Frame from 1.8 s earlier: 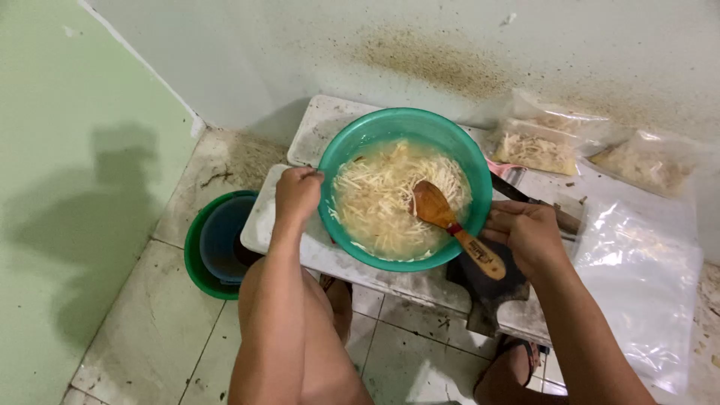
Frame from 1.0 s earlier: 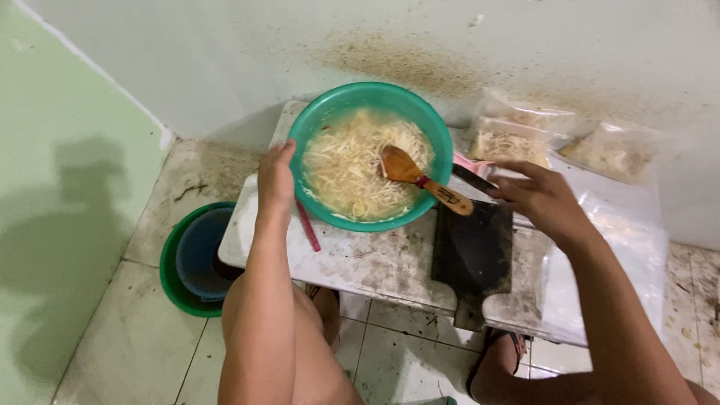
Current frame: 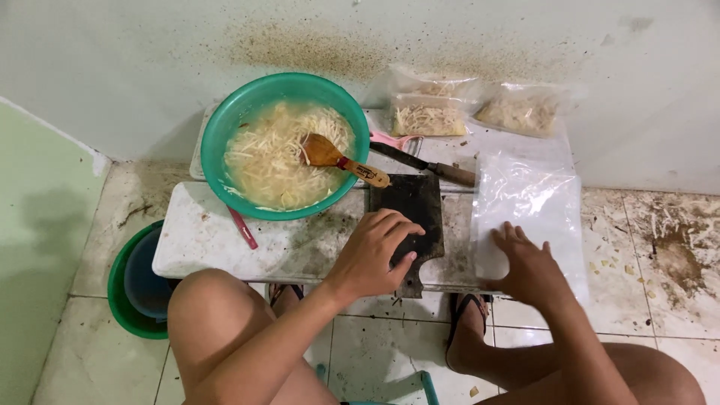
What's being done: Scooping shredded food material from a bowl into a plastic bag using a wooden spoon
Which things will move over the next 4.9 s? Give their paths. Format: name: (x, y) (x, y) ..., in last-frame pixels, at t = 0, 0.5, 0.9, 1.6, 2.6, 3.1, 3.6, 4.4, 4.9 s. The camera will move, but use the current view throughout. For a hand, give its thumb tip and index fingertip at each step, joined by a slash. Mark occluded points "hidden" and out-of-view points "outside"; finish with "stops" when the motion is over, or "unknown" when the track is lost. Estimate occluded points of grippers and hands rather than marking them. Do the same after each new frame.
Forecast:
empty clear plastic bag: (529, 225) (529, 227) (524, 225) (466, 219) (362, 296) (358, 280) (386, 329) (413, 293) (358, 280)
left hand: (413, 250)/(422, 230) (406, 257)/(416, 226) (406, 263)/(416, 234) (392, 240)/(403, 235) (377, 285)/(371, 288) (353, 241)/(330, 262) (359, 266)/(369, 214) (384, 296)/(388, 289) (324, 257)/(348, 266)
right hand: (477, 287)/(492, 233) (528, 250)/(529, 244) (538, 217)/(536, 224) (535, 217)/(529, 214) (414, 301)/(403, 290) (412, 294)/(410, 291) (426, 287)/(418, 284) (468, 290)/(452, 258) (469, 275)/(468, 276)

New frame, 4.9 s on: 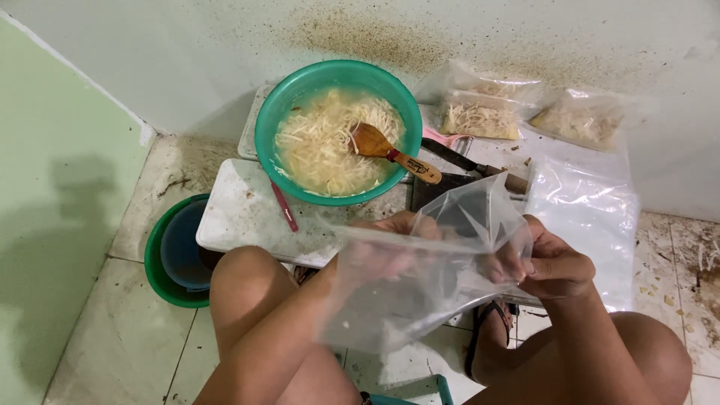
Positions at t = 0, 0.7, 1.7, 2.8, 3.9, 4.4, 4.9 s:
empty clear plastic bag: (428, 264) (477, 201) (450, 277) (426, 268) (471, 239) (509, 160) (505, 176)
left hand: (387, 239)/(407, 252) (416, 222)/(425, 207) (435, 282)/(452, 242) (393, 218)/(412, 221) (421, 217)/(441, 173) (431, 221)/(432, 202) (415, 209)/(417, 191)
right hand: (529, 273)/(527, 274) (546, 202)/(537, 205) (485, 270)/(475, 266) (509, 252)/(507, 254) (533, 248)/(527, 241) (586, 208)/(577, 204) (552, 222)/(562, 199)

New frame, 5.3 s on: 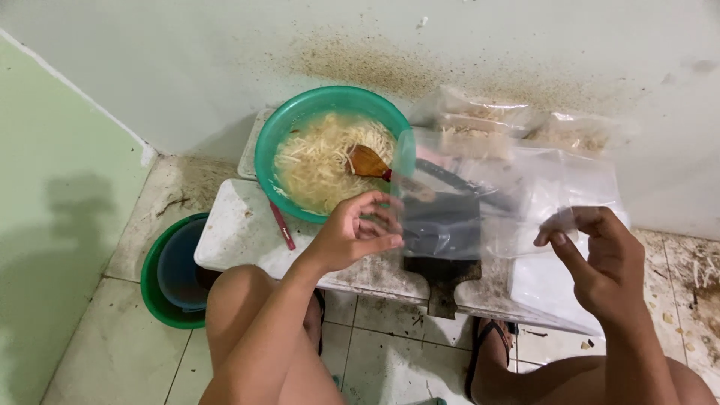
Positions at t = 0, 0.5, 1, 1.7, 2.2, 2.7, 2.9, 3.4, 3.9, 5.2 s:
empty clear plastic bag: (501, 197) (445, 260) (411, 290) (411, 271) (407, 260) (412, 248) (411, 254) (385, 259) (372, 250) (309, 216)
left hand: (398, 243)/(398, 203) (357, 291)/(378, 180) (375, 354)/(416, 200) (390, 335)/(418, 205) (377, 313)/(417, 206) (377, 309)/(408, 191) (381, 313)/(403, 196) (362, 307)/(354, 199) (353, 304)/(344, 192) (331, 262)/(290, 155)
right hand: (552, 240)/(560, 227) (504, 268)/(494, 274) (446, 267)/(453, 269) (464, 267)/(461, 267) (460, 274)/(452, 278) (460, 273)/(445, 264) (455, 266)/(441, 264) (442, 258)/(422, 257) (443, 255)/(409, 248) (378, 181)/(417, 167)

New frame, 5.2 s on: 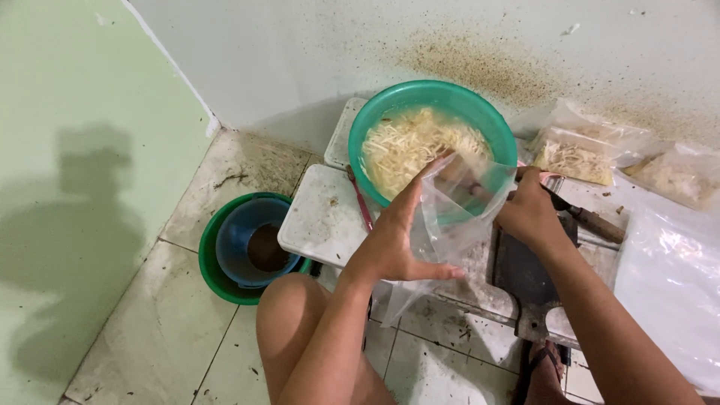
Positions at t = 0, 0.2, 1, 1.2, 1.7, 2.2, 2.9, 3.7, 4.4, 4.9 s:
wooden spoon: (475, 187) (486, 187) (483, 165) (471, 175) (494, 165) (470, 187) (444, 174) (482, 175) (467, 187) (468, 191)
empty clear plastic bag: (448, 225) (450, 234) (524, 307) (531, 309) (538, 309) (539, 303) (542, 309) stops
left hand: (461, 276)/(441, 158) (456, 302)/(439, 169) (489, 351)/(541, 246) (494, 352)/(541, 244) (506, 372)/(548, 249) (518, 361)/(548, 246) (513, 367)/(555, 253) (524, 371)/(558, 254) stops
right hand: (477, 194)/(515, 185) (494, 197)/(515, 186) (505, 157)/(503, 164) (492, 173)/(490, 167) (513, 152)/(516, 157) (489, 183)/(490, 183) (467, 172)/(463, 171) (507, 178)/(502, 175) (490, 181)/(486, 183) (489, 188)/(487, 187)

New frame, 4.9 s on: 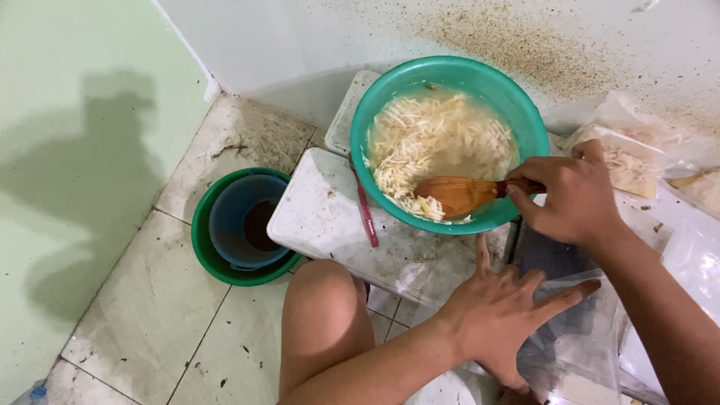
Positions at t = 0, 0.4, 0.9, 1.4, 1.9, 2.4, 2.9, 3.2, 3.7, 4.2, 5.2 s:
wooden spoon: (493, 190) (499, 180) (494, 187) (486, 189) (510, 176) (532, 180) (494, 196) (491, 194) (547, 186) (560, 210) (552, 213)
empty clear plastic bag: (565, 337) (567, 338) (569, 339) (567, 338) (569, 336) (562, 336) (555, 339) (556, 338) (552, 328) (550, 337) (548, 333)
clump of shredded food: hidden (427, 188) (430, 208) (421, 206) (438, 180) (459, 184) (428, 209) (426, 209) (471, 173) (498, 179) (498, 174)
left hand: (528, 395)/(592, 281) (526, 396)/(592, 284) (529, 398)/(592, 281) (531, 397)/(581, 282) (528, 395)/(590, 281) (518, 390)/(584, 280) (510, 384)/(571, 286) (514, 385)/(573, 285) (507, 382)/(582, 278) (501, 382)/(585, 282) (500, 379)/(582, 277)
right hand: (517, 188)/(515, 185) (526, 180)/(521, 177) (521, 179)/(521, 179) (514, 186)/(510, 187) (539, 181)/(532, 174) (561, 184)/(560, 184) (524, 197)/(520, 194) (520, 194)/(517, 194) (576, 198)/(571, 193) (585, 231)/(579, 228) (570, 240)/(563, 231)

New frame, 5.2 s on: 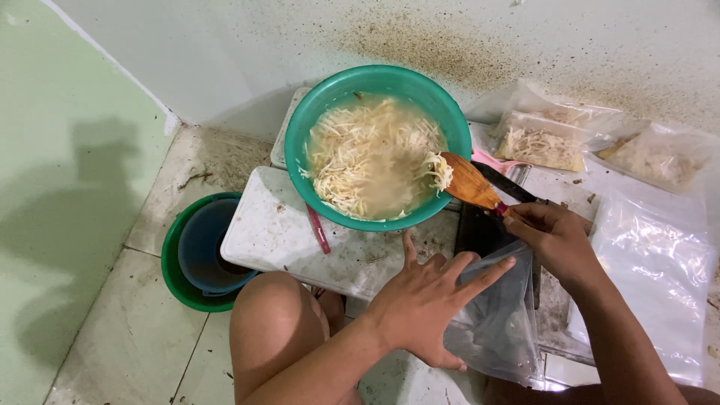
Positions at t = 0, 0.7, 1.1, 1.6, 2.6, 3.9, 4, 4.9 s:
wooden spoon: (493, 200) (490, 204) (496, 203) (502, 204) (554, 209) (613, 288) (611, 291) (586, 287)
empty clear plastic bag: (489, 315) (491, 318) (487, 317) (488, 319) (469, 312) (484, 295) (484, 295) (489, 297)
clump of shredded food: (439, 171) (438, 169) (442, 166) (448, 166) (492, 160) (535, 260) (529, 263) (504, 270)
left hand: (456, 367)/(508, 257) (458, 363)/(510, 258) (453, 365)/(509, 260) (451, 366)/(509, 262) (436, 364)/(492, 264) (464, 344)/(494, 239) stops
right hand: (511, 223)/(507, 216) (515, 226)/(504, 221) (518, 228)/(512, 218) (522, 229)/(518, 218) (587, 237)/(570, 230) (640, 294)/(629, 296) (634, 294)/(623, 297) (615, 291)/(613, 295)

